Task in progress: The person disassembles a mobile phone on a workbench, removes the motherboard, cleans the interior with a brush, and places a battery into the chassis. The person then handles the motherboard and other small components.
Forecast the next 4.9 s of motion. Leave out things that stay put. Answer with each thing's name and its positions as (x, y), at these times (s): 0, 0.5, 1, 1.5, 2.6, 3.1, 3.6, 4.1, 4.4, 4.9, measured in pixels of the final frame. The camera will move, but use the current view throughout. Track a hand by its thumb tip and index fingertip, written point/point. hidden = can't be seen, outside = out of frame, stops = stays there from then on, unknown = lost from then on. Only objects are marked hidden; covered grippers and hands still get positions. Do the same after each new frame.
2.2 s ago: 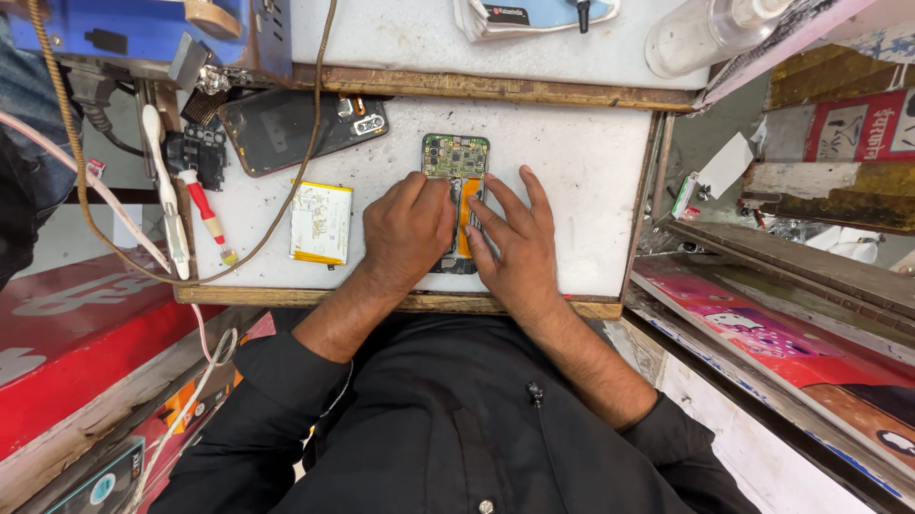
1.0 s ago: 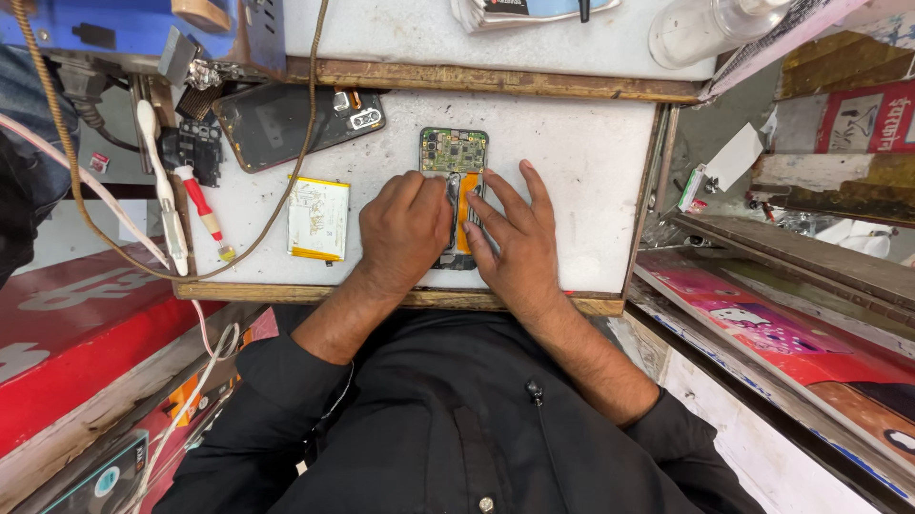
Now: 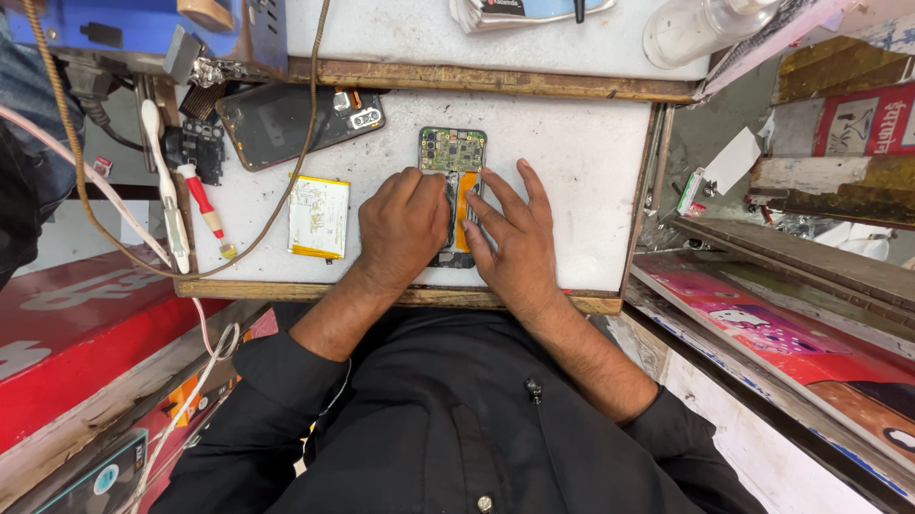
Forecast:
white toothbrush: (167, 187) (167, 187) (167, 187) (167, 187) (167, 187) (178, 165) (267, 218) (379, 197) (359, 190) (387, 236)
left hand: (439, 195)/(438, 184) (441, 188)/(438, 180) (447, 192)/(446, 187) (367, 215)/(364, 205) (145, 133)/(129, 136) (190, 186)/(161, 175) (263, 242)/(270, 210) (352, 224)/(375, 195) (337, 214)/(350, 187) (371, 256)/(379, 231)
right hand: (467, 227)/(467, 196) (468, 228)/(466, 197) (466, 229)/(467, 197) (447, 233)/(462, 181) (839, 421)/(823, 410) (568, 238)/(544, 230) (483, 166)/(470, 122) (482, 166)/(474, 129) stops

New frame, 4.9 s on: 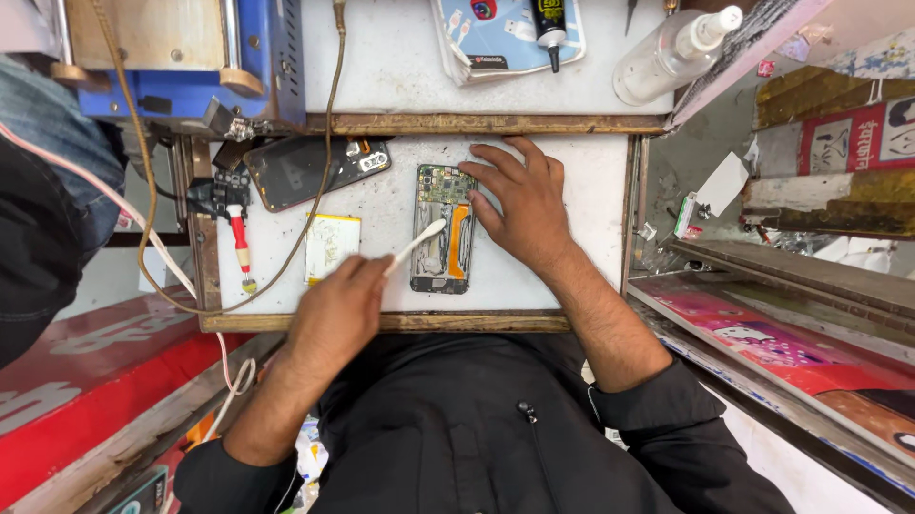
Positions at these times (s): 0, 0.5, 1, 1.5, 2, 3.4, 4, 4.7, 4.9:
opened phone chassis with orange flex cable: (443, 228) (442, 232) (434, 238) (431, 233) (431, 232) (432, 222) (431, 222) stops
green phone motherboard: (446, 184) (446, 184) (439, 192) (443, 184) (442, 181) (436, 312) stops
white toothbrush: (392, 266) (388, 270) (416, 183) (432, 192) (411, 168) (367, 233) (391, 232) (401, 252) (391, 246)
left hand: (378, 285)/(384, 262) (370, 294)/(382, 273) (427, 212)/(415, 165) (425, 200)/(426, 172) (422, 197)/(409, 156) (353, 268)/(373, 227) (361, 245)/(371, 222) (371, 259)/(384, 234) (366, 260)/(375, 236)
right hand: (472, 199)/(464, 168) (475, 196)/(462, 167) (467, 227)/(462, 181) (450, 211)/(460, 164) (453, 199)/(455, 159) (459, 317)/(434, 288) stops

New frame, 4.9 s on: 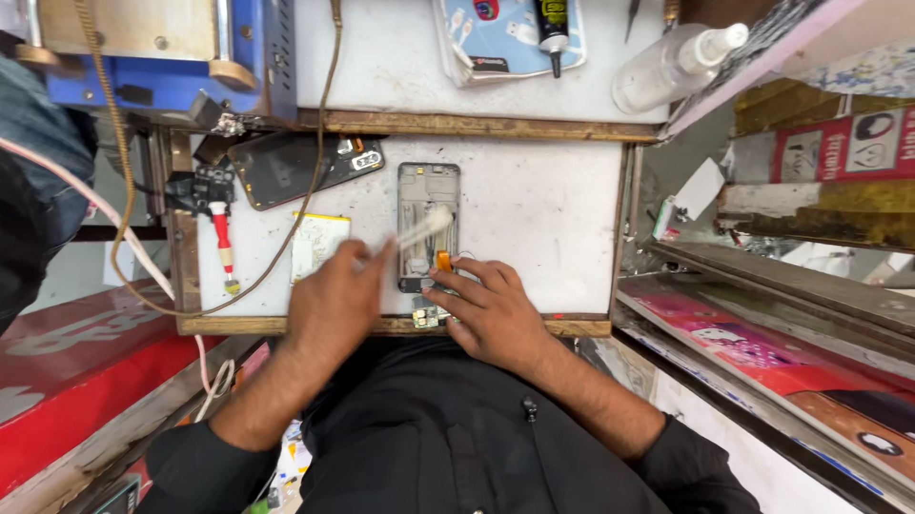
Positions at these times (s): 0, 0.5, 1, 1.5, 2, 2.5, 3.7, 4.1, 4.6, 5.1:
opened phone chassis with orange flex cable: (429, 228) (424, 231) (428, 231) (427, 229) (423, 229) (428, 234) (443, 243) stops
green phone motherboard: (432, 316) (430, 318) (433, 317) (434, 316) (434, 318) (435, 317) (443, 198) stops
white toothbrush: (389, 248) (370, 266) (358, 232) (375, 248) (395, 256) (415, 228) (406, 219) (389, 94) (407, 92) (407, 92)
left hand: (362, 262)/(372, 238) (347, 277)/(364, 248) (343, 270)/(356, 229) (341, 265)/(359, 233) (365, 272)/(393, 238) (408, 237)/(409, 210) (408, 246)/(402, 213) (394, 129)/(387, 77) (418, 210)/(414, 176) (437, 223)/(437, 178)
right hand: (453, 322)/(430, 293) (452, 322)/(429, 292) (453, 323)/(433, 292) (457, 325)/(435, 294) (456, 323)/(435, 295) (458, 323)/(436, 297) (470, 206)/(464, 181) (478, 199)/(472, 182) (476, 217)/(470, 182) (477, 213)/(471, 183)

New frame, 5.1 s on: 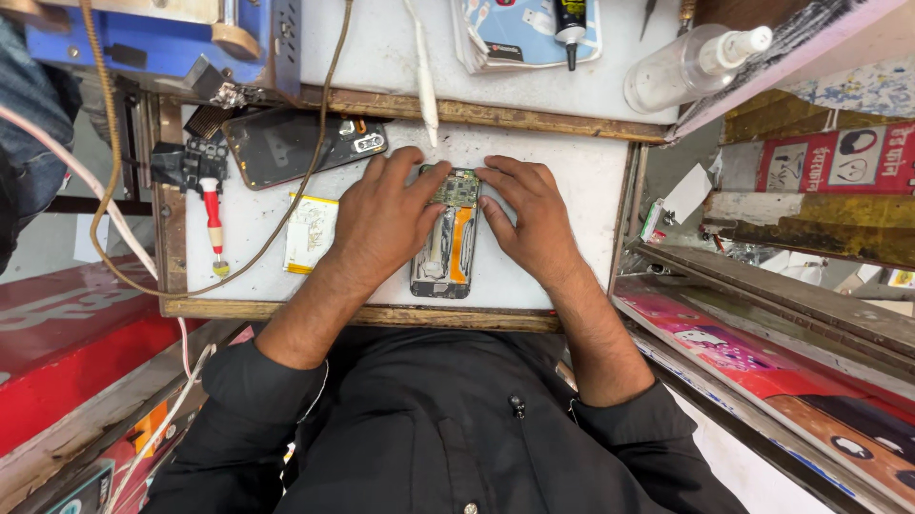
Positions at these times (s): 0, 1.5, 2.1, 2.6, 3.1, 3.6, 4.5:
green phone motherboard: (455, 187) (459, 190) (463, 190) (461, 191) (459, 191) (451, 193) (468, 223)
left hand: (442, 211)/(445, 165) (433, 202)/(451, 171) (443, 206)/(453, 173) (437, 204)/(451, 174) (438, 204)/(452, 174) (426, 236)/(422, 190) (402, 252)/(409, 225)
right hand: (482, 204)/(479, 173) (509, 264)/(476, 242) (487, 216)/(491, 213) (483, 221)/(492, 231) (476, 271)/(495, 296) (496, 270)/(491, 267) (501, 249)/(492, 226)

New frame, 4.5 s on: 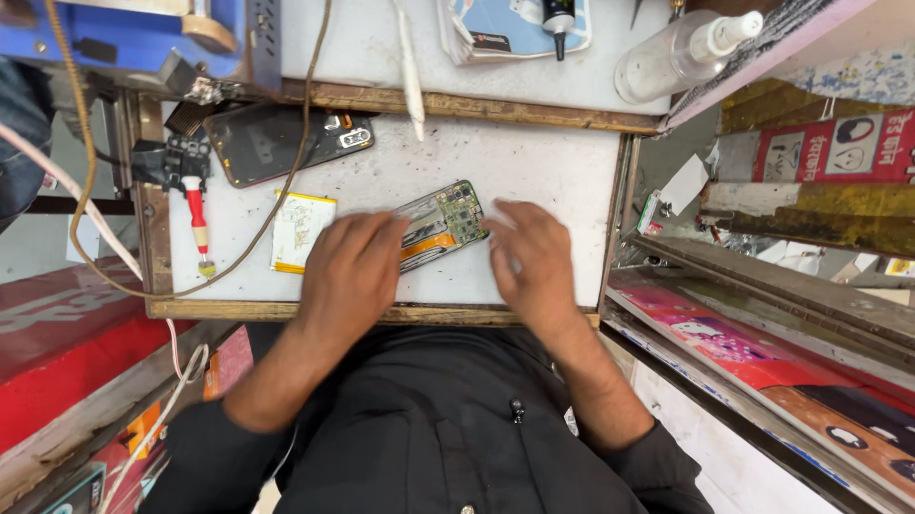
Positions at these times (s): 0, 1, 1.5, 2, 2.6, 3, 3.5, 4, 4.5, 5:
opened phone chassis with orange flex cable: (426, 230) (421, 230) (432, 218) (442, 215) stops
green phone motherboard: (462, 213) (465, 211) (480, 216) (491, 219) stops
white phone battery with yellow edges: (302, 233) (302, 233) (302, 233) (312, 223) (338, 230) (318, 227) (338, 234) (401, 281) (415, 280) (415, 295)
left hand: (395, 242)/(401, 215) (419, 287)/(421, 253) (402, 254)/(431, 233) (331, 252)/(302, 215) (347, 264)/(323, 195) (312, 239)/(299, 176) (333, 242)/(308, 193) (385, 282)/(391, 258) (403, 294)/(406, 289) (406, 332)/(413, 284)
right hand: (496, 240)/(487, 216) (452, 283)/(446, 243) (468, 282)/(468, 248) (483, 259)/(489, 231) (485, 258)/(494, 219) (494, 251)/(506, 211) (488, 264)/(484, 237) (446, 288)/(434, 287) (460, 273)/(445, 270) (449, 279)/(434, 274)

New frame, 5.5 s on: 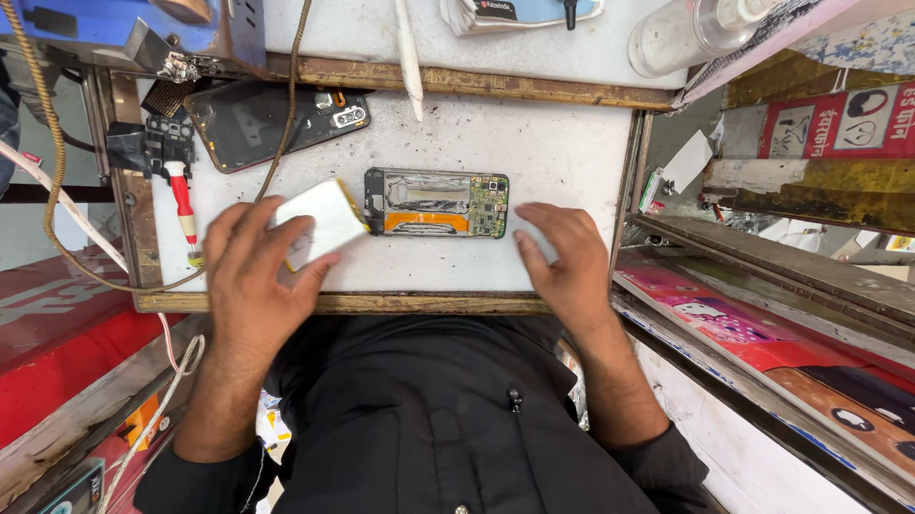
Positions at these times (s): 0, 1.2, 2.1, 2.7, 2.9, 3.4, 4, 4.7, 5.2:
opened phone chassis with orange flex cable: (436, 203) (437, 201) (444, 204) (474, 212) (463, 225) (465, 207) (461, 216) (468, 209) (468, 212)
green phone motherboard: (488, 206) (489, 202) (490, 204) (453, 182) (436, 197) stops
white phone battery with yellow edges: (317, 224) (431, 201) (436, 204) (475, 223) (465, 231) (465, 217) (462, 225) (472, 211) (471, 212)
left hand: (338, 262)/(310, 223) (452, 247)/(463, 217) (436, 246)/(431, 182) (456, 257)/(451, 219) (430, 251)/(426, 237) (417, 205)/(419, 190) (408, 198)/(421, 188) (273, 197)/(273, 177) (150, 187)/(148, 177)
right hand: (521, 233)/(523, 207) (487, 248)/(479, 223) (501, 242)/(511, 198) (470, 229)/(472, 173) (453, 243)/(455, 182) (453, 247)/(438, 190) (455, 249)/(444, 188) (448, 241)/(438, 205) (444, 244)/(436, 209)

